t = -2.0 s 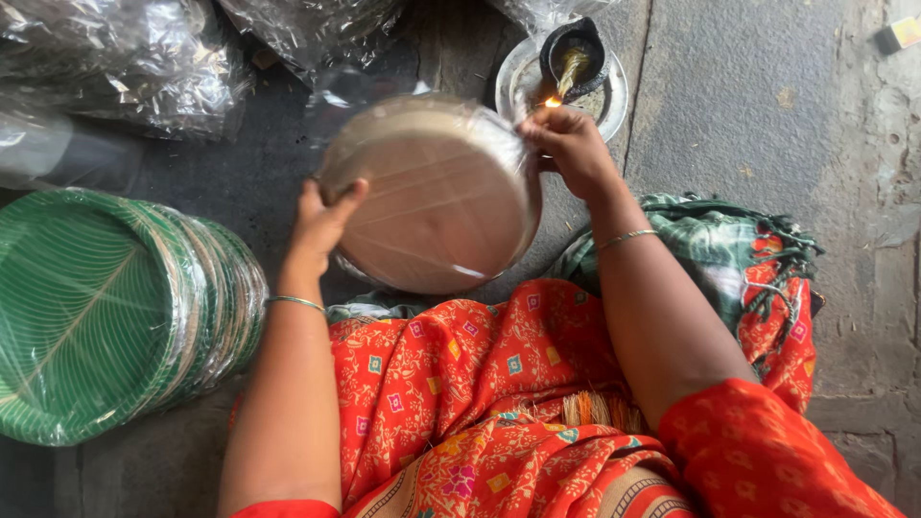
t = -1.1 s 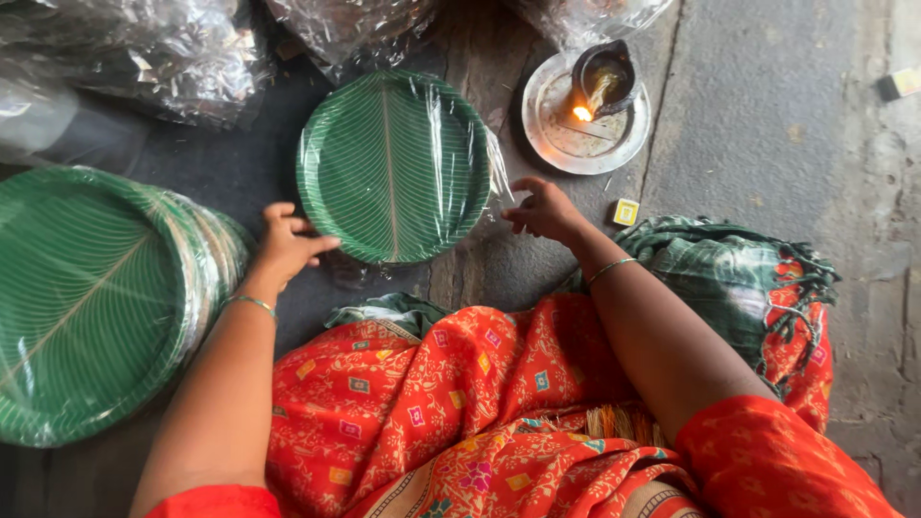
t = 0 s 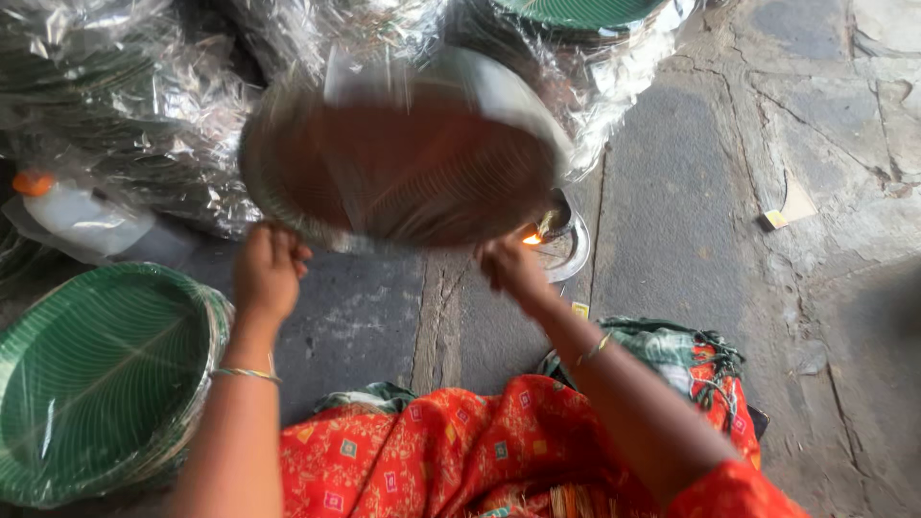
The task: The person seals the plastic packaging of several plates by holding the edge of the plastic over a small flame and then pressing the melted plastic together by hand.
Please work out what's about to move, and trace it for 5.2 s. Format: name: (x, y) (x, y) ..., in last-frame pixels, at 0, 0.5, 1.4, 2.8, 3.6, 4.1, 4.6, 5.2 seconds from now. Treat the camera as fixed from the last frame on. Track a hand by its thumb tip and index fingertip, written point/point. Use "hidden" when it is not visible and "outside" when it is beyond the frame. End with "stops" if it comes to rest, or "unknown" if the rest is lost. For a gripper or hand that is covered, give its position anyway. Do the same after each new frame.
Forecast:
plastic-wrapped pack of green plates: (403, 151) (430, 291) (439, 295) (467, 291) (420, 292) (109, 335) (46, 383) (52, 380)
left hand: (282, 220)/(291, 230) (340, 260)/(338, 261) (347, 253)/(346, 258) (414, 284)/(394, 281) (369, 302)/(342, 259) (235, 399)/(232, 393) outside outside
right hand: (497, 247)/(489, 262) (498, 248)/(500, 249) (513, 249)/(520, 235) (536, 236)/(536, 242) (508, 272)/(507, 269) (295, 274)/(281, 249) (187, 311)/(177, 284) (309, 229)/(317, 198)

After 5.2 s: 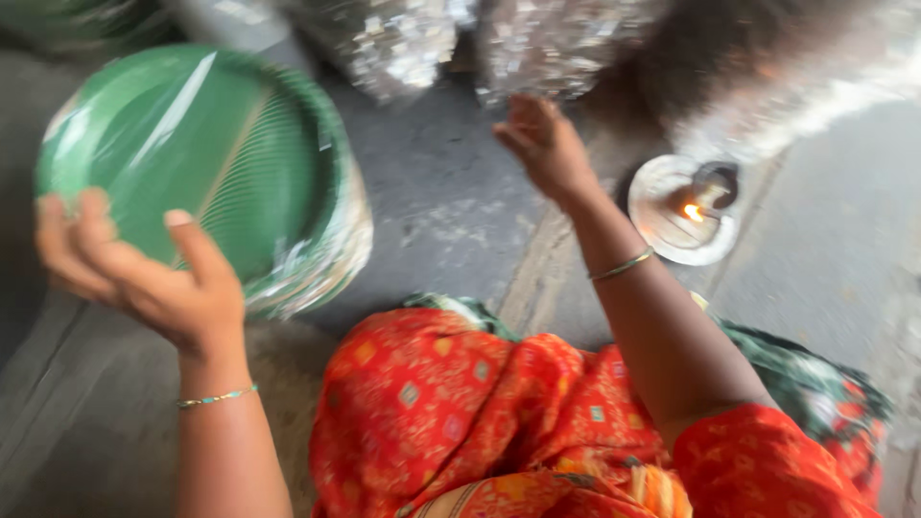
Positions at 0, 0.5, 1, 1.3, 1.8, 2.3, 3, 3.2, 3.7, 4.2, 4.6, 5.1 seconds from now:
plastic-wrapped pack of green plates: hidden outside outside (802, 272) (541, 169) (520, 185) (553, 208) (618, 326) (650, 129) (597, 269) (591, 282) (592, 272)
left hand: (165, 227)/(83, 211) (743, 162)/(776, 124) outside (809, 171)/(872, 170) (419, 201)/(428, 195) (441, 205)/(397, 189) (470, 253)/(468, 250) (449, 286)/(452, 283) (516, 155)/(516, 142) (570, 177)/(571, 175) (589, 187)/(579, 184) (582, 178)/(573, 177)
right hand: (498, 132)/(514, 100) (917, 20)/outside outside outside (627, 244)/(634, 237) (576, 236)/(623, 220) (630, 255)/(618, 251) (799, 332)/(781, 323) (692, 267)/(676, 271) (697, 250)/(692, 247) (677, 249)/(695, 252) (692, 239)/(705, 239)

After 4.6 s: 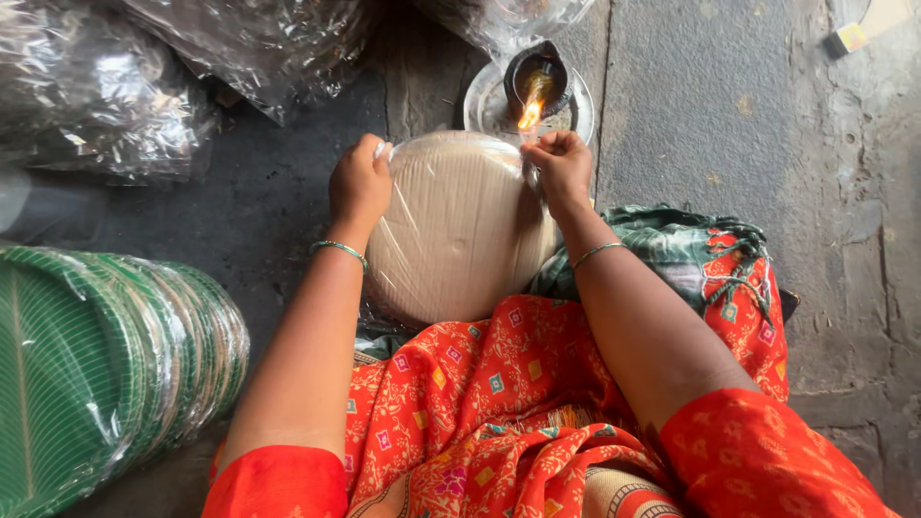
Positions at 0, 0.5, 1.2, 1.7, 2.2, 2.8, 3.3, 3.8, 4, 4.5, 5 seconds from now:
plastic-wrapped pack of green plates: (458, 230) (439, 227) (430, 251) (469, 218) (440, 235) (391, 224) (333, 218) (373, 203) (376, 203) (458, 237) (409, 242)
left hand: (388, 150)/(381, 152) (366, 150)/(360, 153) (288, 208)/(309, 212) (348, 225)/(378, 237) (388, 259)/(359, 236) (320, 224)/(301, 203) (364, 295)/(322, 257) (330, 309)/(324, 298) (348, 301)/(342, 309) (182, 191)/(173, 193) (298, 207)/(294, 202)
right hand: (527, 147)/(545, 140) (518, 137)/(530, 129) (315, 231)/(309, 211) (533, 110)/(531, 111) (514, 141)/(515, 147) (492, 151)/(491, 156) (470, 139)/(456, 141) (486, 238)/(484, 240) (496, 230)/(495, 225) (509, 135)/(505, 135) (471, 157)/(477, 163)

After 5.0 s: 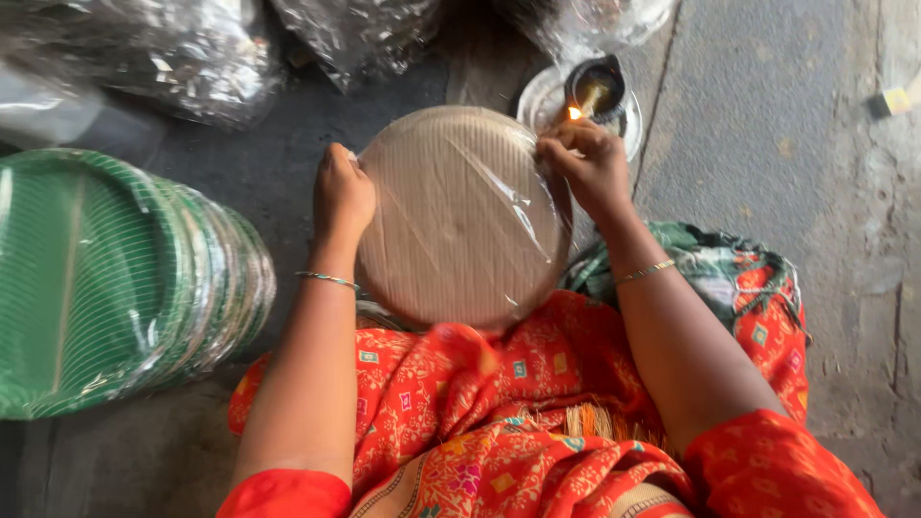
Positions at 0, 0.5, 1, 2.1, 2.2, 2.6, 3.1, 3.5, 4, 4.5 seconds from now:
plastic-wrapped pack of green plates: (460, 219) (499, 211) (460, 211) (509, 217) (507, 216) (468, 198) (272, 189) (46, 257) (81, 264) (62, 276)
left hand: (353, 167)/(350, 161) (412, 166)/(408, 168) (357, 138)/(358, 142) (452, 229)/(412, 212) (454, 226)/(409, 205) (402, 175)/(372, 159) (322, 279)/(298, 277) (68, 402)/(32, 387) outside (42, 223)/outside
right hand: (544, 142)/(547, 149) (583, 140)/(603, 135) (550, 178)/(548, 156) (584, 139)/(585, 143) (582, 138)/(583, 145) (573, 147)/(576, 148) (468, 154)/(448, 157) (199, 189)/(202, 142) (140, 197)/(172, 176) (181, 200)/(142, 139)

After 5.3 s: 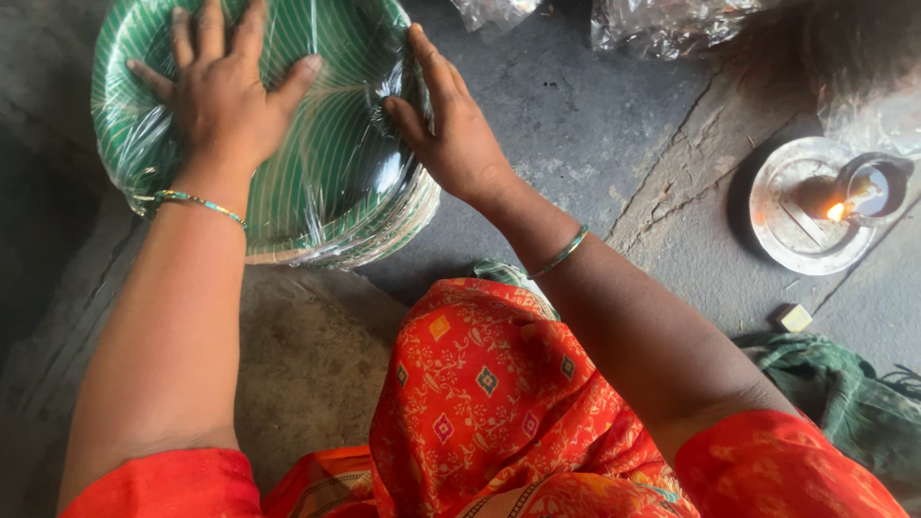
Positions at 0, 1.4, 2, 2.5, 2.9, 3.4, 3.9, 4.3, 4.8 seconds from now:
plastic-wrapped pack of green plates: (262, 115) (326, 90) stops
plastic-wrapped pack of green plates: hidden outside outside (879, 276) (725, 100) (647, 165) (693, 165) (852, 349) (751, 212)
left hand: (317, 72)/(264, 3) (779, 133)/(780, 103) outside (894, 162)/(906, 163) (574, 85)/(567, 87) (552, 178)/(505, 162) (600, 189)/(594, 198) (713, 203)/(678, 181) (682, 106)/(692, 99)
right hand: (391, 107)/(421, 25) outside outside outside (860, 209)/(871, 211) (705, 232)/(748, 224) (778, 225)/(754, 248) outside (871, 238)/(846, 251)

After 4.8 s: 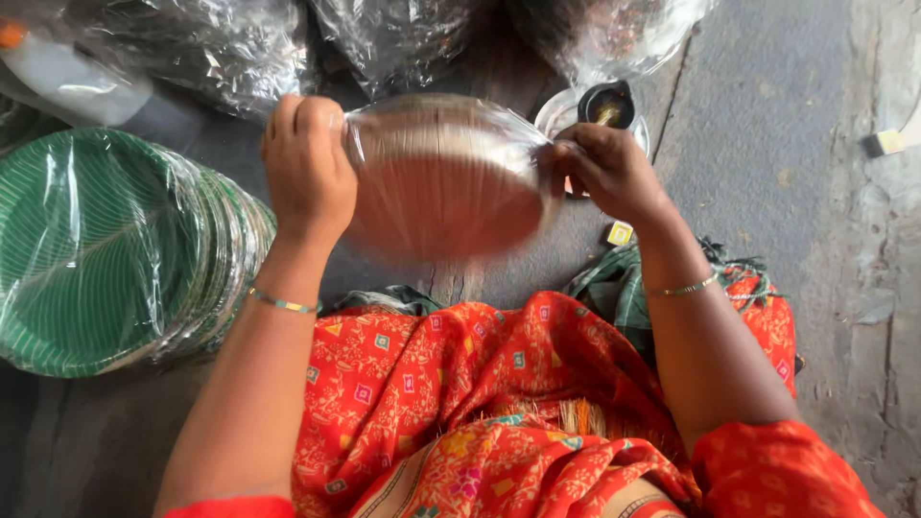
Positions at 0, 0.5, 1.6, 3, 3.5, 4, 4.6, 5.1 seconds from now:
plastic-wrapped pack of green plates: (449, 180) (481, 209) (493, 243) (467, 186) (433, 143) (441, 153) (461, 186) (520, 319)
left hand: (333, 133)/(333, 126) (432, 117)/(429, 114) (405, 130)/(407, 142) (395, 175)/(373, 141) (411, 243)/(404, 194) (384, 238)/(372, 230) (402, 255)/(390, 255) (285, 202)/(299, 196)
right hand: (560, 152)/(553, 170) (557, 157)/(558, 150) (431, 156)/(430, 143) (570, 163)/(572, 158) (530, 165)/(527, 148) (523, 227)/(522, 224) (541, 251)/(544, 246) (714, 184)/(686, 173)

